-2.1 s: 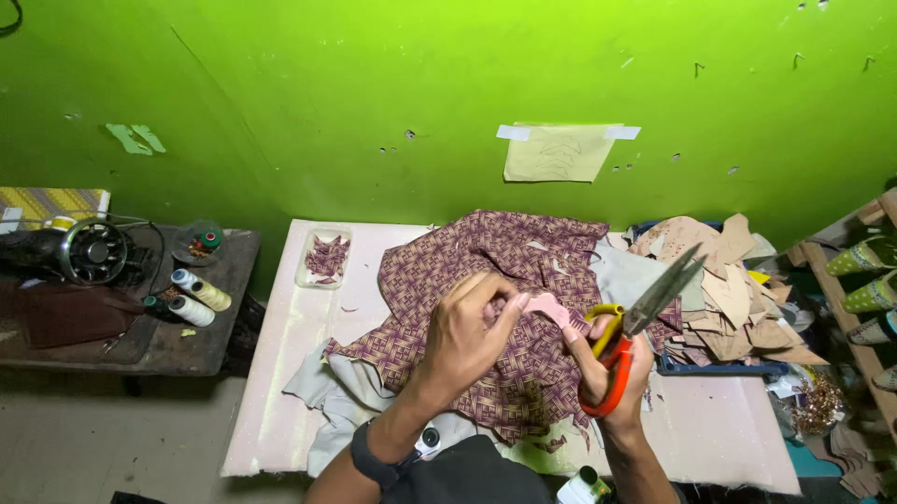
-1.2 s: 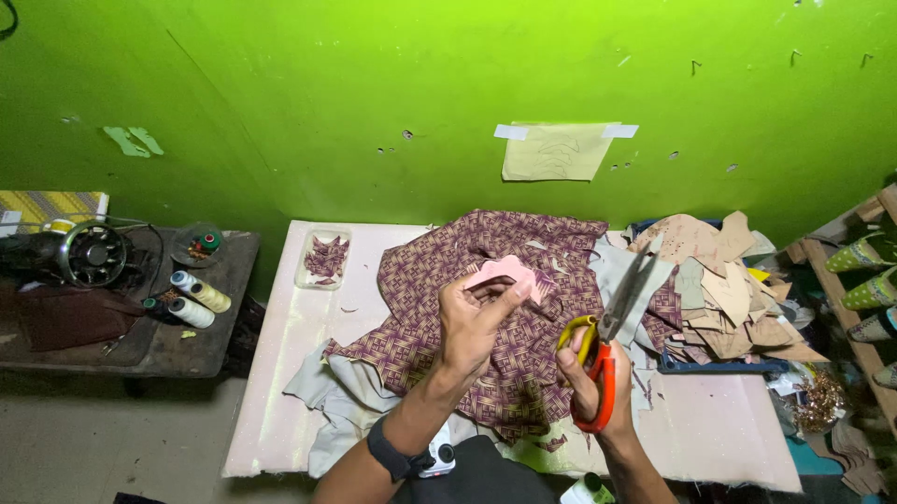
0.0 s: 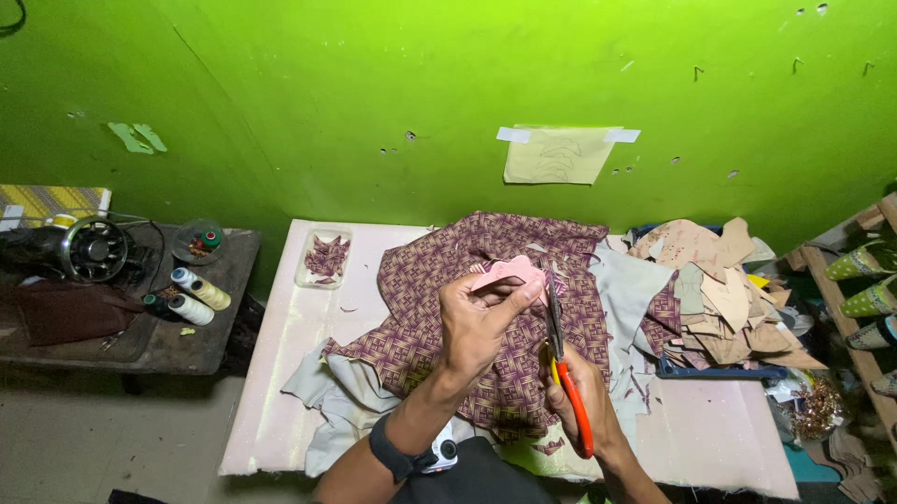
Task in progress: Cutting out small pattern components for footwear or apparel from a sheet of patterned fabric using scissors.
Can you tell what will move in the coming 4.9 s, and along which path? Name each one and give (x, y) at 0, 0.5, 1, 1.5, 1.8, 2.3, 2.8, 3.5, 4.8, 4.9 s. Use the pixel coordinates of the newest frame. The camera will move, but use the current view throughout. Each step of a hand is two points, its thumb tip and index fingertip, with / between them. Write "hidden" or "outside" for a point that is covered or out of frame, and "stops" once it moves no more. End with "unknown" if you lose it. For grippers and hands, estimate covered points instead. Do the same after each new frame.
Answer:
scissors with red and yellow handles: (556, 353) (561, 354) (566, 358) (571, 351) (567, 349) (569, 352) (568, 353) (572, 355) (604, 383) (601, 375)
small pink pattern template: (512, 269) (513, 270) (516, 275) (527, 282) (529, 283) (525, 283) (526, 282) (526, 282) (618, 388) (624, 381)
small patterned fabric cutout: (484, 267) (482, 269) (486, 268) (503, 274) (504, 274) (499, 275) (500, 275) (504, 271) hidden hidden
left hand: (533, 289)/(531, 271) (534, 294)/(535, 280) (532, 300)/(535, 287) (546, 306)/(548, 292) (546, 308)/(547, 296) (540, 308)/(539, 295) (540, 309)/(539, 290) (536, 310)/(536, 297) (605, 388)/(603, 382) (610, 382)/(610, 375)
right hand: (553, 388)/(545, 374) (555, 392)/(550, 374) (558, 390)/(567, 381) (564, 388)/(557, 370) (569, 395)/(550, 373) (569, 397)/(557, 375) (568, 397)/(556, 374) (568, 393)/(574, 388) (617, 405)/(623, 384) (615, 396)/(625, 378)

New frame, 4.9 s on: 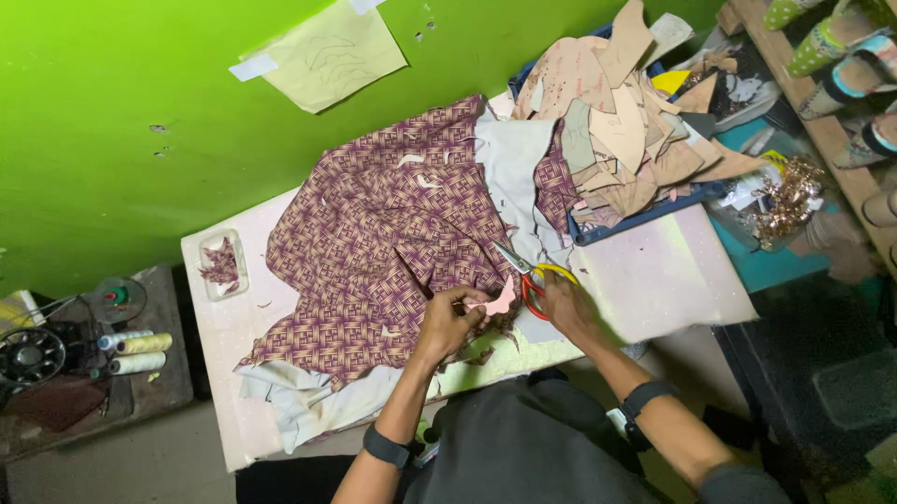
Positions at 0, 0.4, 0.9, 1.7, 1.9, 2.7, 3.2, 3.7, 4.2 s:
scissors with red and yellow handles: (530, 272) (532, 272) (534, 283) (538, 303) stops
small pink pattern template: (500, 301) (492, 294) (461, 322) (459, 315) (462, 305) (460, 279) (372, 290) (289, 292) (270, 270)
small patterned fabric cutout: hidden hidden (458, 327) (457, 318) (466, 318) (437, 329) (347, 335) (277, 325) (248, 304)
left hand: (483, 309)/(486, 299) (473, 299)/(470, 294) (465, 330)/(449, 310) (457, 328)/(441, 306) (457, 326)/(441, 311) (422, 339)/(414, 325) (323, 345)/(327, 340) (269, 335)/(269, 331) (242, 320)/(239, 315)
right hand: (539, 294)/(546, 270) (529, 290)/(532, 264) (477, 334)/(464, 312) (471, 333)/(461, 309) (482, 321)/(472, 307) (453, 316)/(466, 303) (363, 317)/(371, 311) (283, 313)/(287, 308) (269, 288)/(270, 281)

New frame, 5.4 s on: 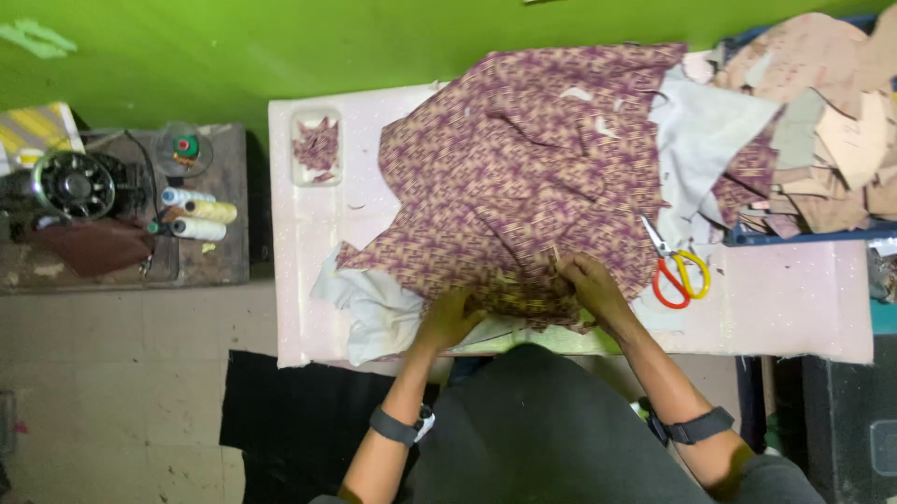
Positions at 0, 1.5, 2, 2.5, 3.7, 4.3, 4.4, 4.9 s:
small pink pattern template: (556, 258) (685, 254) (644, 288) (734, 293) (636, 262) (721, 195) (717, 215) (711, 256)
large purple patterned fabric sheet: (516, 189) (596, 200) (571, 201) (603, 203) (598, 189) (571, 194) (573, 198) (569, 204)
left hand: (484, 313)/(471, 301) (645, 287)/(638, 260) (616, 283)/(613, 289) (619, 256)/(630, 243) (510, 242)/(533, 216) (586, 254)/(603, 240) (597, 248)/(613, 239) (582, 263)/(588, 262)
right hand: (560, 266)/(559, 279) (657, 282)/(661, 242) (620, 318)/(642, 300) (695, 297)/(713, 276) (605, 272)/(612, 244) (662, 210)/(686, 196) (662, 232)/(682, 203) (671, 276)/(682, 247)

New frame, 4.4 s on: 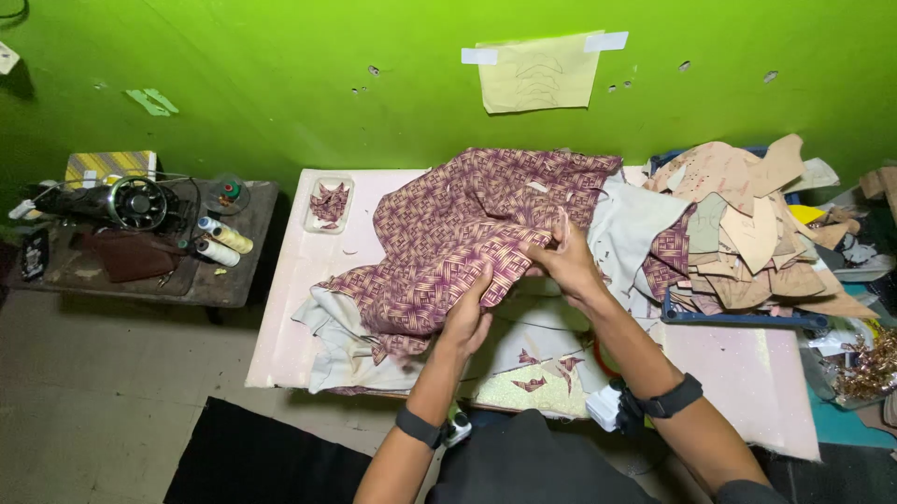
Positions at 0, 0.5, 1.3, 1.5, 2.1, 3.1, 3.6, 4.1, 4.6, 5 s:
small pink pattern template: (561, 225) (562, 257) (545, 303) (519, 318) (497, 333) (496, 327) (493, 331) stops
large purple patterned fabric sheet: (472, 234) (469, 238) (475, 251) stops
left hand: (484, 267)/(503, 260) (477, 282)/(489, 284) (492, 318)/(491, 303) (498, 332)/(499, 315) (501, 356)/(504, 339) (490, 333)/(483, 316) (488, 335)/(482, 321) (491, 334)/(486, 321) (471, 324)/(477, 316) (475, 324)/(475, 311)
right hand: (523, 244)/(536, 220) (535, 277)/(541, 254) (542, 311)/(545, 313) (519, 336)/(515, 322) (516, 330)/(507, 322) (507, 363)/(526, 308) (514, 336)/(512, 315) (510, 338)/(508, 322) (513, 339)/(504, 315) (514, 341)/(502, 317)

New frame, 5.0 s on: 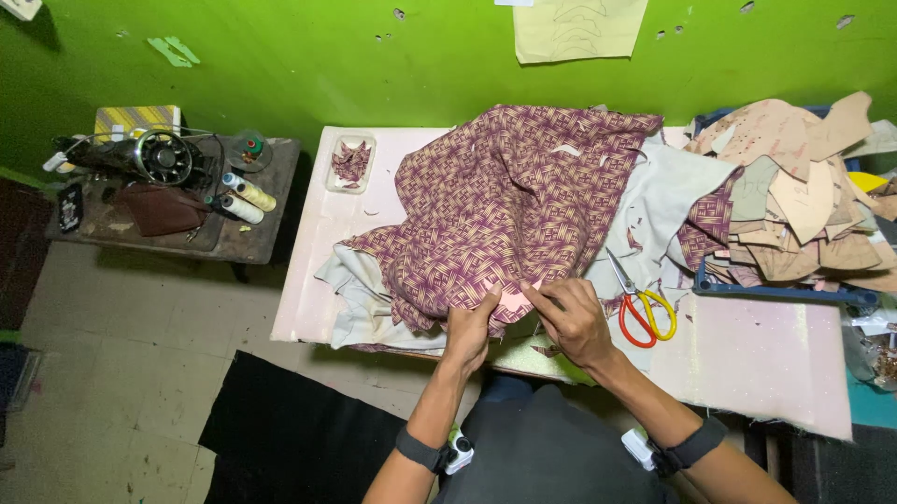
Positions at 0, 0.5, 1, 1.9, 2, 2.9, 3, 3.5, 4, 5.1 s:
scissors with red and yellow handles: (631, 290) (631, 290) (631, 290) (631, 290) (631, 290) (631, 290) (631, 290) (634, 290) (631, 293) (579, 359)
small pink pattern template: (513, 300) (513, 301) (511, 302) (520, 299) (520, 300) (517, 303) (511, 303) (502, 297) (499, 295) (491, 275)
left hand: (496, 289)/(495, 276) (513, 302)/(503, 283) (517, 306)/(512, 291) (509, 292)/(514, 283) (519, 298)/(517, 284) (515, 306)/(518, 298) (513, 306)/(513, 297) (505, 301)/(503, 298) (503, 298)/(499, 281) (496, 276)/(502, 276)
right hand: (536, 308)/(525, 283) (534, 310)/(525, 284) (536, 309)/(536, 294) (543, 305)/(538, 277) (543, 305)/(538, 277) (543, 315)/(544, 287) (540, 324)/(550, 289) (605, 328)/(618, 317) (641, 324)/(652, 310) (605, 355)/(565, 387)

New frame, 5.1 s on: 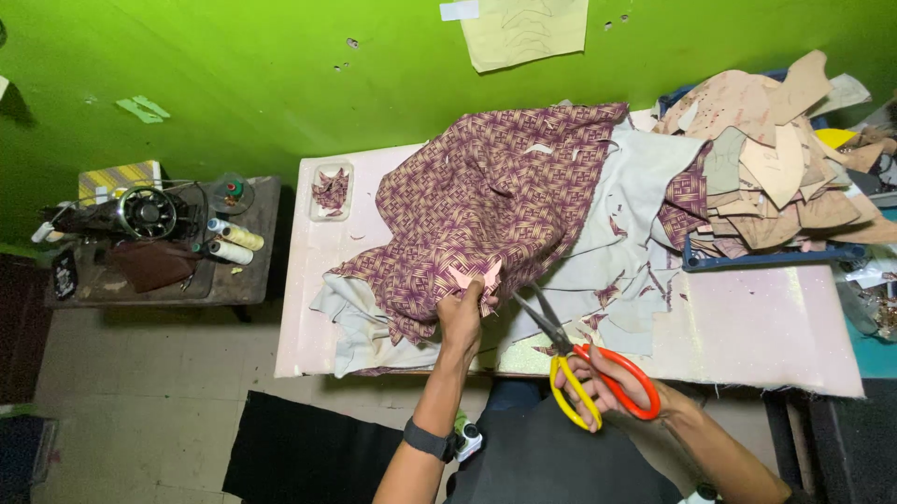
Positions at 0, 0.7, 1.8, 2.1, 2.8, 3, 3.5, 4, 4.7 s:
scissors with red and yellow handles: (566, 349) (527, 332) stops
left hand: (480, 278)/(487, 277) (474, 279)/(478, 283) (488, 288)/(496, 297) (491, 287)/(496, 290) (493, 287)/(499, 292) (492, 289)/(499, 295) (492, 288)/(496, 288) (494, 288)/(499, 286) (477, 283)/(482, 287)
right hand: (593, 341)/(560, 379) (555, 326)/(510, 368) (536, 340)/(516, 362) (536, 339)/(516, 363) (540, 341)/(515, 363) (541, 342)/(515, 362) (541, 342)/(514, 365) stops

